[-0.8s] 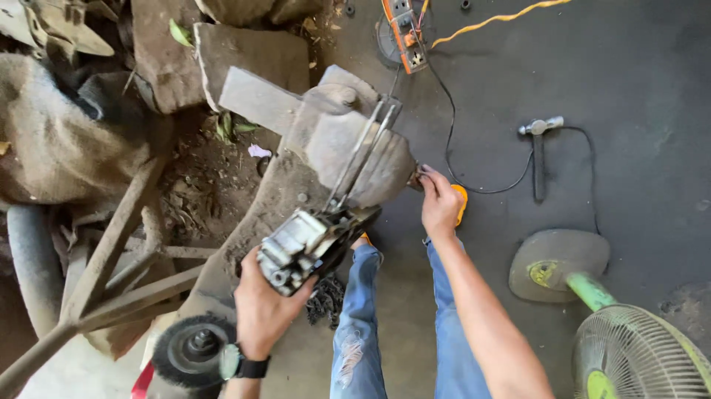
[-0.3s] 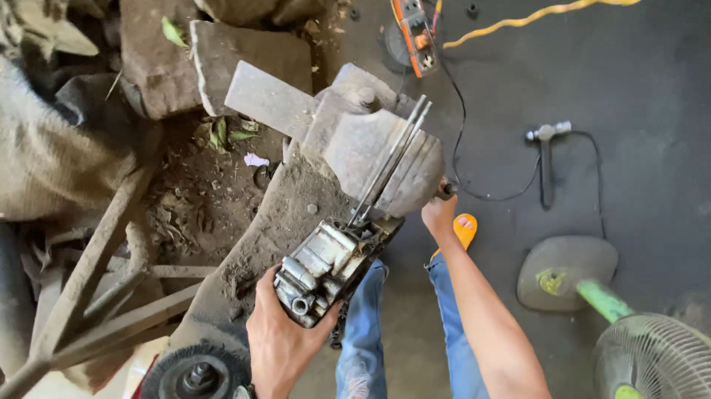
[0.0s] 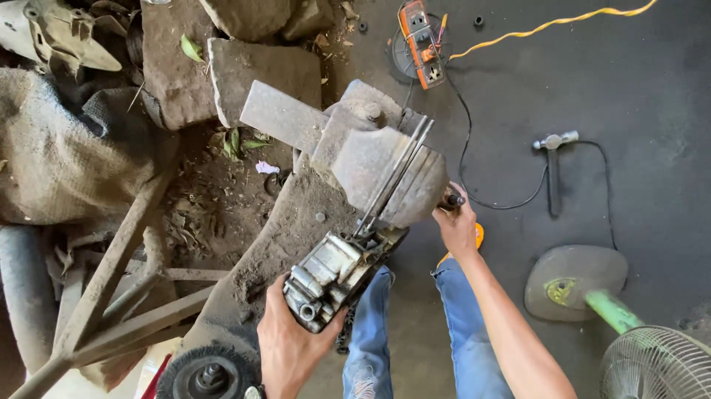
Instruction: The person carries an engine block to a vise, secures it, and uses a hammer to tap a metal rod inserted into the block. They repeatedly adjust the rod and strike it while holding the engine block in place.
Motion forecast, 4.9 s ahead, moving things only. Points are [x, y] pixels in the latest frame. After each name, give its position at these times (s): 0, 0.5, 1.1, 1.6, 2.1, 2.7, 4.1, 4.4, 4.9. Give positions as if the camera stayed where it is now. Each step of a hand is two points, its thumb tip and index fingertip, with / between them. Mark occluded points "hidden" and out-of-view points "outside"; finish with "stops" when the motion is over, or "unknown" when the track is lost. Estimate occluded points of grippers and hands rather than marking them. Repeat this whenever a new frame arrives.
metal engine block with long studs: [336, 275] [335, 275] [332, 277] [333, 273] [335, 272] [340, 275] [311, 281] [301, 287] [323, 277]
ball-peen hammer: [553, 165] [553, 165] [553, 165] [553, 165] [553, 165] [553, 165] [556, 161] [487, 242] [416, 258]
steel vise handle: [452, 199] [442, 201] [442, 202] [453, 202] [477, 202] [463, 198] [437, 190] stops
left hand: [341, 309]/[283, 273] [339, 311]/[284, 278] [337, 311]/[282, 278] [338, 308]/[281, 274] [342, 309]/[286, 274] [346, 306]/[291, 271] [325, 271]/[287, 242] [309, 320]/[257, 294] [327, 305]/[273, 277]
right hand: [435, 207]/[445, 186] [433, 203]/[435, 191] [430, 209]/[435, 189] [438, 203]/[443, 188] [482, 197]/[481, 197] [482, 177]/[475, 185] [541, 177]/[545, 179] [496, 264]/[494, 250] [435, 271]/[436, 259]

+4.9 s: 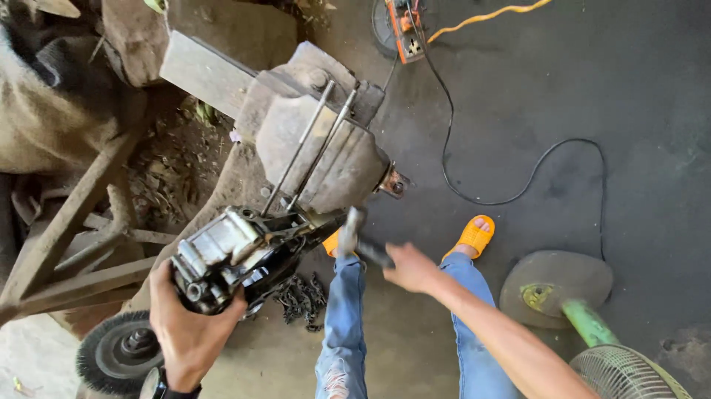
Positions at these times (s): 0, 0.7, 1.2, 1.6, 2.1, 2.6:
ball-peen hammer: [367, 246] [392, 208] [407, 221] [484, 110] [574, 294] [417, 184]
left hand: [237, 287]/[172, 252] [237, 290]/[171, 255] [238, 295]/[171, 261] [241, 294]/[174, 261] [250, 305]/[166, 277] [251, 307]/[164, 280]
right hand: [388, 262]/[393, 249] [404, 242]/[412, 234] [419, 245]/[426, 237] [467, 175]/[482, 176] [560, 307]/[568, 318] [436, 210]/[439, 203]

